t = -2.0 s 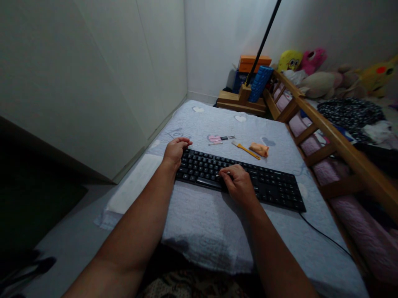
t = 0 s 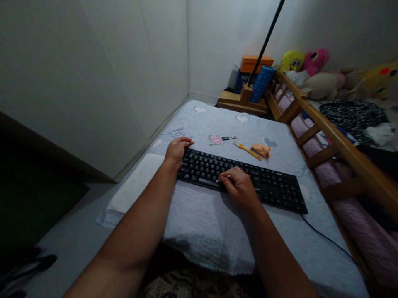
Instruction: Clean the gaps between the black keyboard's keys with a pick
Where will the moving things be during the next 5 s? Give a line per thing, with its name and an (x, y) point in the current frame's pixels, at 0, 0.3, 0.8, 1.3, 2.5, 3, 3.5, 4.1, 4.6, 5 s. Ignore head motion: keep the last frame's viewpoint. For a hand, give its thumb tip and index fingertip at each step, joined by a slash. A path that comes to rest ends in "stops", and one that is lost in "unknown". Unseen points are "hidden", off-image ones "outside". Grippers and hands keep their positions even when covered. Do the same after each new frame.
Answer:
thin white cleaning pick: (224, 179) (228, 179) (228, 179) (230, 175) (234, 175) (230, 174) (227, 179) (230, 175) (232, 175) (235, 176)
right hand: (223, 177)/(218, 181) (227, 177)/(224, 182) (227, 176)/(224, 181) (228, 174)/(224, 176) (232, 174)/(228, 177) (228, 174)/(224, 177) (226, 177)/(223, 182) (228, 174)/(224, 177) (231, 173)/(227, 177) (233, 174)/(230, 178)

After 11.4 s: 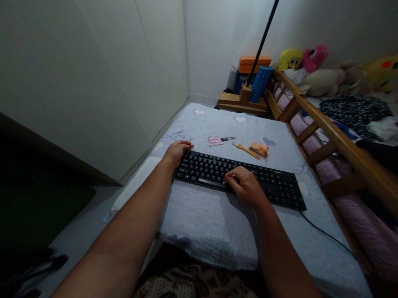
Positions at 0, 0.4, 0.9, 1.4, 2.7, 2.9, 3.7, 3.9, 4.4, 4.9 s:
thin white cleaning pick: (229, 179) (231, 179) (231, 178) (233, 176) (236, 176) (238, 177) (236, 175) (238, 177) stops
right hand: (228, 177)/(225, 182) (229, 178)/(226, 183) (230, 177)/(226, 181) (232, 174)/(228, 177) (236, 175)/(231, 178) (237, 175)/(233, 178) (234, 175)/(229, 178) (237, 175)/(232, 178) (238, 177)/(234, 181) (238, 177)/(234, 181)

